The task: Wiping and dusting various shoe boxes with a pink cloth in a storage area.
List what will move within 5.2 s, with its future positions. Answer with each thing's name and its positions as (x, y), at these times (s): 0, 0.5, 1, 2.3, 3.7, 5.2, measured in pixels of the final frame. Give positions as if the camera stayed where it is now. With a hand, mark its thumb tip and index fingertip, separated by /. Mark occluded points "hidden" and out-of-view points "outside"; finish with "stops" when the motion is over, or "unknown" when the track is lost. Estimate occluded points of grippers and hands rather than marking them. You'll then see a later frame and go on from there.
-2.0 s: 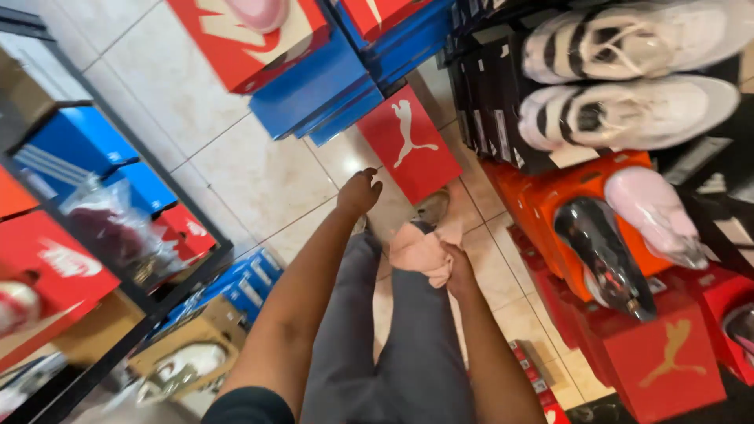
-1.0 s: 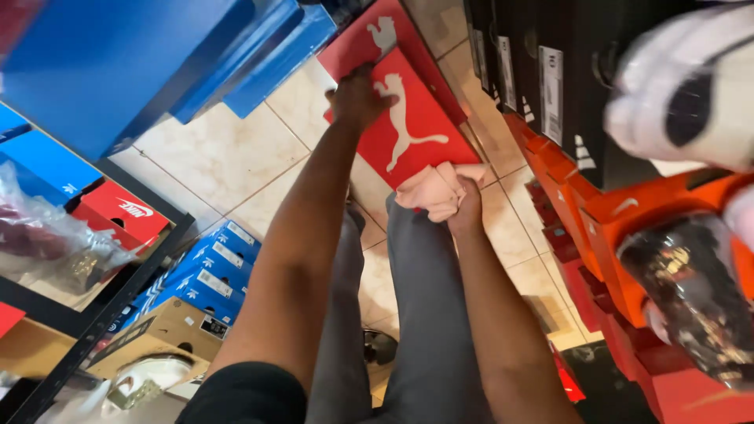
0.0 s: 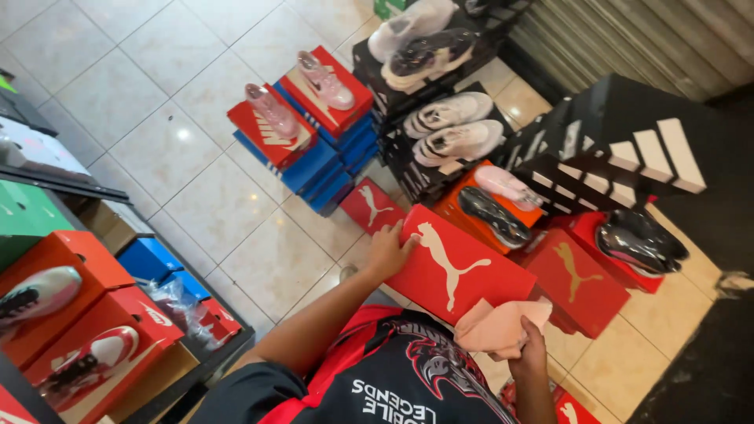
pink cloth: (500, 327) (564, 365) (597, 337) (606, 276) (587, 265) (568, 256)
red Puma shoe box: (457, 269) (545, 313) (584, 294) (586, 273) (596, 274) (598, 279)
left hand: (417, 235)/(401, 218) (513, 275)/(494, 260) (547, 251)/(532, 243) (531, 259)/(526, 251) (536, 253)/(532, 254) (550, 248)/(531, 242)
right hand: (524, 316)/(521, 307) (592, 360)/(583, 352) (623, 331)/(613, 334) (575, 278)/(601, 262) (565, 289)/(571, 266) (563, 241)/(562, 232)

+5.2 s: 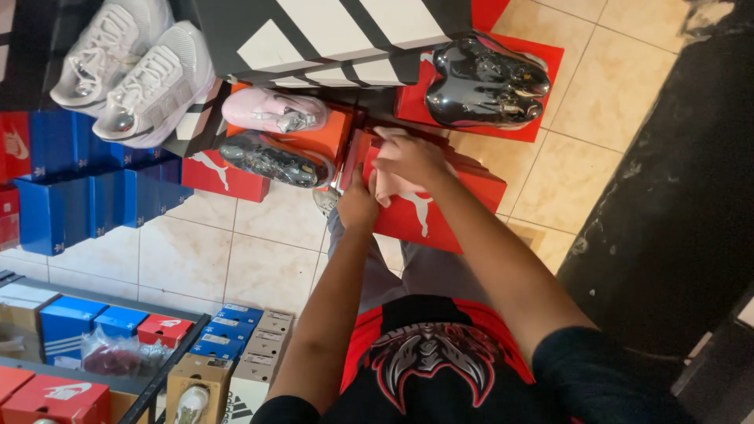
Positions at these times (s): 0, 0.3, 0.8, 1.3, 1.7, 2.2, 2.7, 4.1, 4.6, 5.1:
pink cloth: (392, 179) (451, 189) (432, 190) (396, 173) (412, 182) (481, 200) (480, 200) (404, 151) (393, 151) (432, 166)
red Puma shoe box: (429, 200) (427, 197) (428, 198) (435, 203) (435, 199) (433, 198) (418, 193) (423, 198) (421, 197) (414, 184)
left hand: (375, 172)/(361, 166) (375, 169)/(361, 163) (374, 173)/(360, 170) (379, 174)/(367, 169) (381, 172)/(369, 170) (383, 175)/(369, 168) (370, 168)/(356, 162) (310, 172)/(326, 159) (328, 171)/(330, 150) (365, 158)/(360, 136)
right hand: (372, 170)/(384, 141) (434, 184)/(442, 158) (410, 184)/(409, 152) (382, 170)/(376, 142) (393, 177)/(388, 146) (468, 194)/(470, 168) (468, 193)/(473, 169) (382, 157)/(415, 131) (357, 169)/(379, 140) (398, 201)/(418, 168)

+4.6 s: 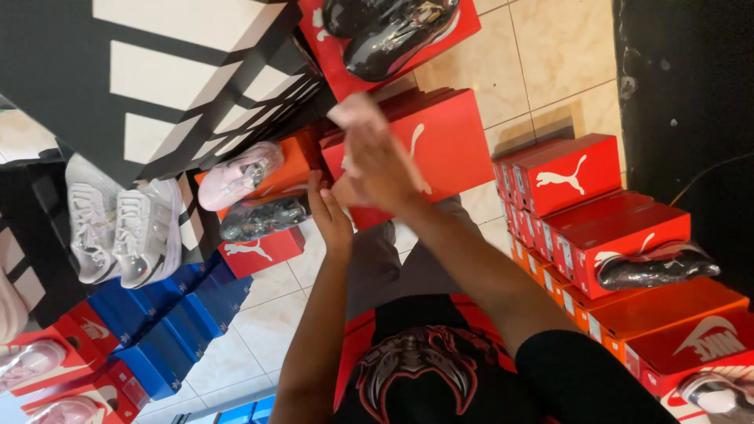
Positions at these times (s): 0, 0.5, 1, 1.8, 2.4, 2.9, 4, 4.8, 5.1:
pink cloth: (363, 135) (405, 122) (468, 127) (454, 118) (474, 163) (460, 149) (466, 150) (403, 184) (365, 243)
red Puma shoe box: (415, 155) (405, 148) (401, 156) (404, 151) (416, 139) (417, 135) (414, 138) (423, 131) (424, 126)
left hand: (322, 191)/(313, 172) (346, 158)/(328, 144) (340, 162)/(323, 150) (344, 160)/(325, 147) (380, 122)/(373, 101) (393, 109)/(376, 105) (391, 112)/(372, 116) (391, 108)/(377, 103) (397, 108)/(385, 99)
right hand: (346, 172)/(345, 135) (397, 173)/(392, 134) (452, 123)/(464, 115) (446, 92)/(455, 90) (499, 155)/(486, 146) (482, 134)/(496, 150) (482, 138)/(511, 136) (425, 180)/(428, 167) (362, 233)/(365, 235)

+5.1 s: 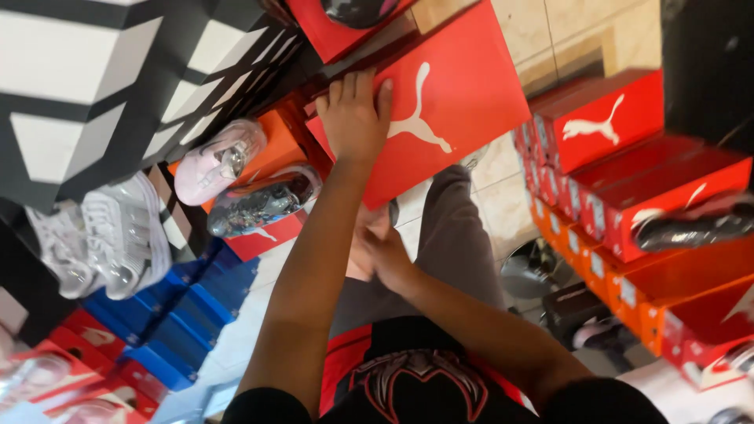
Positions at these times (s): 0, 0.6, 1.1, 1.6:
pink cloth: (366, 241) (383, 212) (326, 131) (335, 155)
red Puma shoe box: (424, 104) (398, 117) (394, 116) (391, 117)
left hand: (389, 84)/(374, 73) (390, 211)/(374, 191) (318, 116)/(306, 103) (330, 144)/(320, 127)
right hand: (362, 231)/(365, 231) (457, 195)/(409, 198) (422, 118)/(417, 61) (426, 122)/(423, 64)

